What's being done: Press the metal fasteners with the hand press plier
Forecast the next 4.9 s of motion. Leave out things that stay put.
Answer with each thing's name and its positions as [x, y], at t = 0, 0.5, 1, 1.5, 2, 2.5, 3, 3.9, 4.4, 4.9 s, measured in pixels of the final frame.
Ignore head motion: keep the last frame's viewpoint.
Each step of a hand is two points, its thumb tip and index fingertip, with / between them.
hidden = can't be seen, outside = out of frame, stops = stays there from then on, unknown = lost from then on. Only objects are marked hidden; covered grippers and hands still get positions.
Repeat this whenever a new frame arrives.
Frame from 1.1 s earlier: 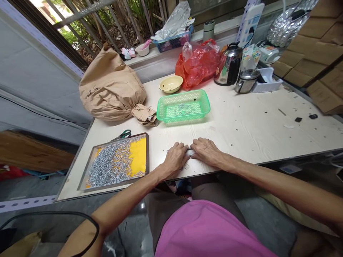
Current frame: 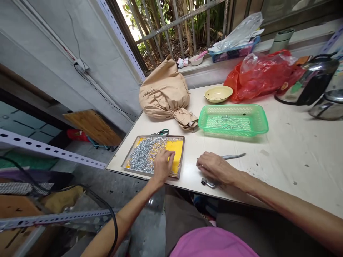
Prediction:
silver hand press plier: [215, 170] [217, 174] [217, 169] [218, 170] [217, 170] [217, 168] [217, 170] [219, 172] [226, 171] [226, 167]
left hand: [174, 154]/[176, 154] [177, 163]/[179, 160] [197, 168]/[198, 168] [206, 173]/[205, 172] [207, 174]/[207, 174] [208, 175]/[204, 173] [209, 177]/[203, 175] [210, 179]/[202, 176] [221, 181]/[224, 166] [230, 172]/[226, 166]
right hand: [200, 165]/[200, 168] [223, 133]/[219, 127] [228, 170]/[224, 169] [230, 175]/[226, 174] [223, 179]/[221, 152] [222, 173]/[223, 154] [233, 155]/[230, 157] [229, 182]/[226, 159] [228, 178]/[223, 162] [229, 170]/[231, 165]

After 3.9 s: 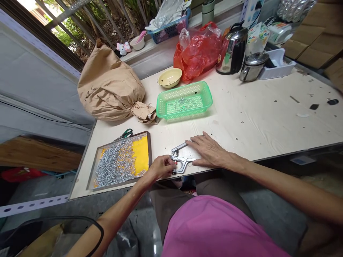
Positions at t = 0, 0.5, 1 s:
silver hand press plier: [183, 157] [188, 154] [189, 150]
left hand: [178, 166]/[172, 166] [186, 165]/[186, 150] [193, 153]/[189, 149]
right hand: [193, 162]/[187, 143] [192, 159]/[185, 147] [192, 151]/[193, 146]

